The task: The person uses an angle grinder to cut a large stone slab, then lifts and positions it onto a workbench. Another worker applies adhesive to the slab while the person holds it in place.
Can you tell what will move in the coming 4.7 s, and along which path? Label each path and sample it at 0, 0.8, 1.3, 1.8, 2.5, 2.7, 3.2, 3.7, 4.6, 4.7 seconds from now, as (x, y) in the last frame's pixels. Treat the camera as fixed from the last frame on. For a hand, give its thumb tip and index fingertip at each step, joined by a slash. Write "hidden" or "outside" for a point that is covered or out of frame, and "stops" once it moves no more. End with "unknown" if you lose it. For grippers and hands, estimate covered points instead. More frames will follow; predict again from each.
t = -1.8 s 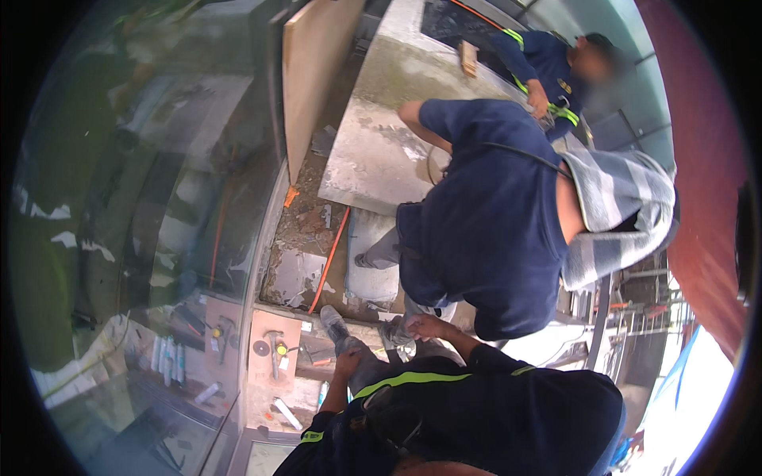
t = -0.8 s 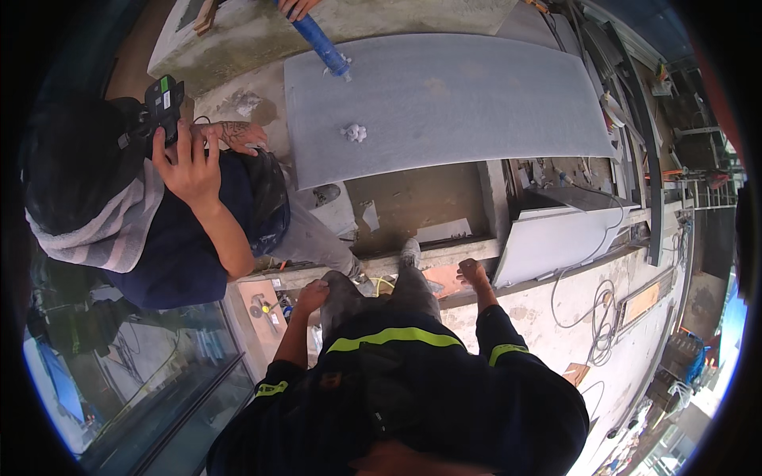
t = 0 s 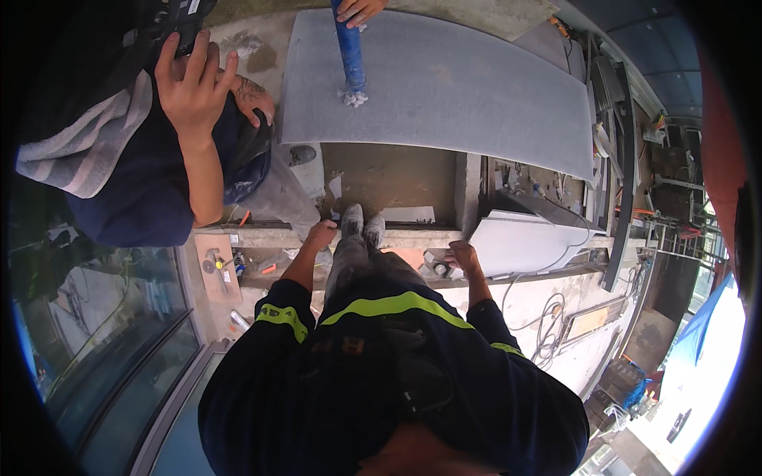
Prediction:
left hand: (335, 230)/(336, 228) (349, 232)/(348, 228) (376, 287)/(373, 285) (382, 276)/(379, 272) (382, 274)/(379, 270) (380, 274)/(377, 270) (390, 165)/(359, 133) (386, 162)/(366, 123) (410, 184)/(404, 148) (417, 184)/(412, 148)
right hand: (451, 244)/(448, 245) (477, 240)/(473, 240) (494, 241)/(491, 242) (489, 219)/(484, 219) (490, 221)/(486, 222) (489, 219)/(486, 220) (495, 221)/(490, 223) (494, 248)/(489, 251) (500, 289)/(495, 287) (502, 289)/(497, 287)

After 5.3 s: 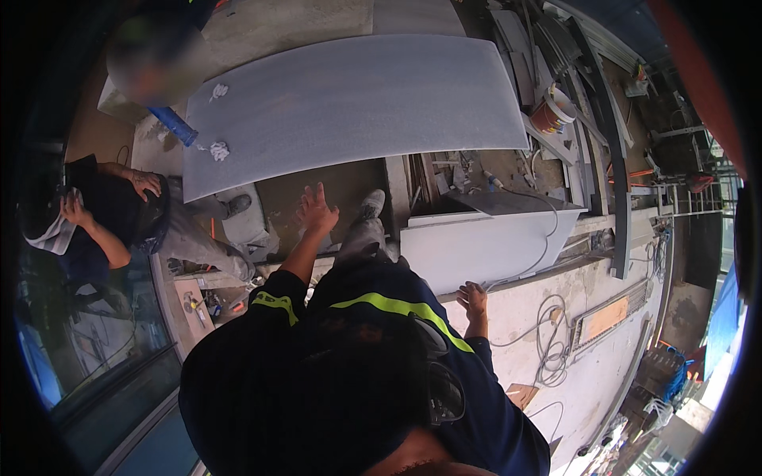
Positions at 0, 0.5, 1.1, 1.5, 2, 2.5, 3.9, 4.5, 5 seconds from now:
left hand: (335, 209)/(318, 182) (353, 137)/(333, 117) (361, 106)/(345, 84) (362, 107)/(348, 87) (364, 106)/(350, 86) (363, 106)/(350, 85) (375, 123)/(354, 97) (356, 113)/(333, 95) (360, 134)/(326, 125)
right hand: (469, 283)/(465, 283) (468, 307)/(465, 306) (499, 203)/(497, 207) (478, 174)/(475, 179) (477, 165)/(478, 164) unknown

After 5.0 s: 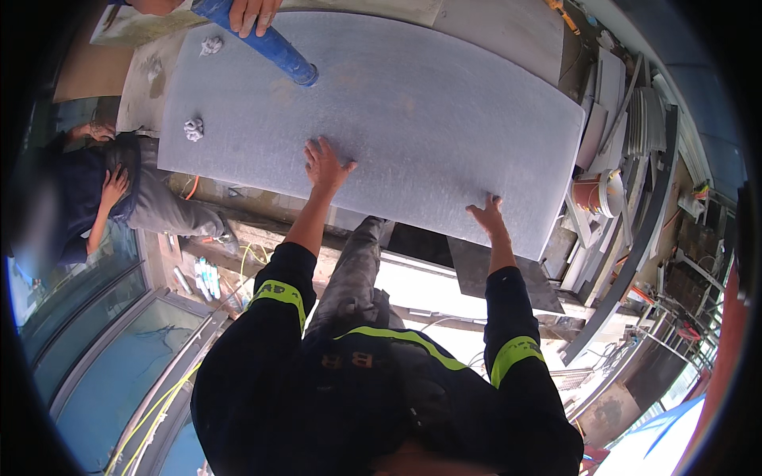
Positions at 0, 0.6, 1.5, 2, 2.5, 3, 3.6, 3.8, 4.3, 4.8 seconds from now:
left hand: (354, 165)/(318, 138) (335, 152)/(290, 136) (326, 174)/(280, 155) (334, 179)/(278, 155) stops
right hand: (465, 208)/(491, 195) (464, 208)/(492, 192) (469, 203)/(502, 192) (467, 195)/(516, 193) (471, 195)/(519, 191) stops

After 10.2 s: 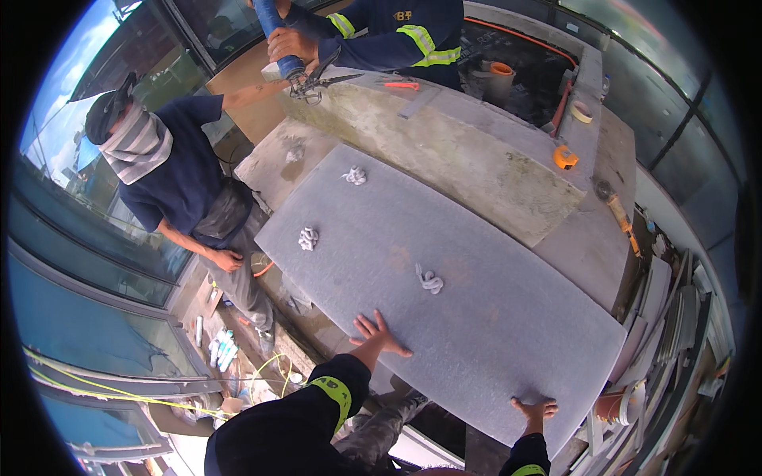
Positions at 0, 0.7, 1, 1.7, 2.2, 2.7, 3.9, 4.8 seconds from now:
left hand: (412, 353)/(372, 314) (411, 355)/(373, 314) (411, 355)/(373, 314) (398, 352)/(362, 307) (363, 291)/(348, 280) (369, 291)/(353, 282) (394, 300)/(373, 290) (392, 302)/(371, 290)
right hand: (512, 401)/(557, 403) (513, 401)/(559, 402) (513, 402)/(559, 402) (537, 376)/(552, 392) unknown

